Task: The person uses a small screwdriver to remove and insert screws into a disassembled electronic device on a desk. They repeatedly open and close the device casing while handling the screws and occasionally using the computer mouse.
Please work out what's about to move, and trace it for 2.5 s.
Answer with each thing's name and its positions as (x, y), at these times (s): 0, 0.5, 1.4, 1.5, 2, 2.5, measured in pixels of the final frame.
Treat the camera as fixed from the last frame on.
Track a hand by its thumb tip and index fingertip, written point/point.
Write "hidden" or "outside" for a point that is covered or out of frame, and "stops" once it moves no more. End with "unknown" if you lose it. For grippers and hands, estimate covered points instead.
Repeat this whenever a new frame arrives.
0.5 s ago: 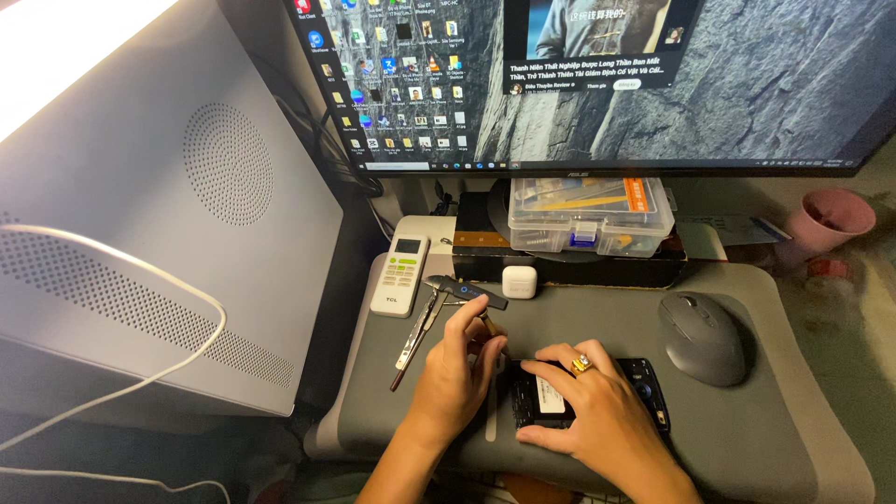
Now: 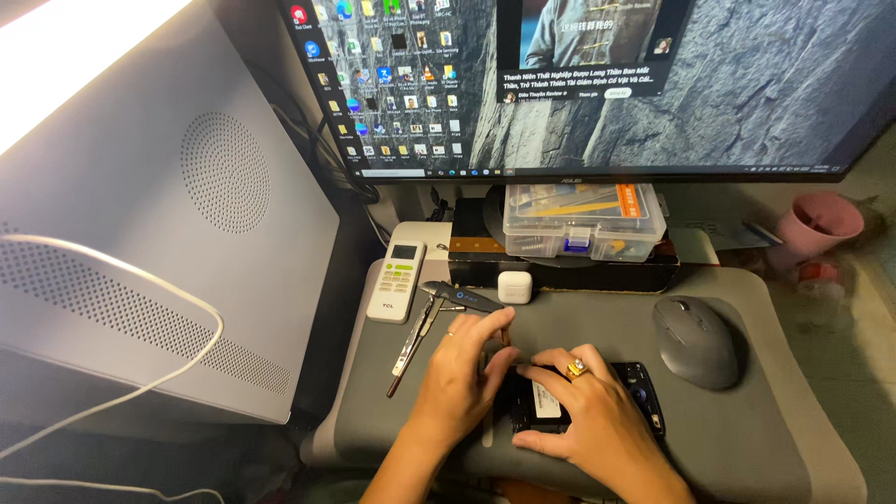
small screwdriver: (505, 342) (504, 333) (489, 331) (466, 319) (415, 311) (413, 310)
left hand: (510, 348)/(509, 314) (512, 347)/(509, 308) (498, 347)/(493, 303) (478, 339)/(462, 289) (423, 318)/(403, 280) (430, 323)/(412, 283)
right hand: (516, 441)/(518, 371) (517, 441)/(518, 371) (518, 427)/(519, 372) (518, 427)/(514, 371) (518, 424)/(514, 376) (520, 407)/(525, 363)

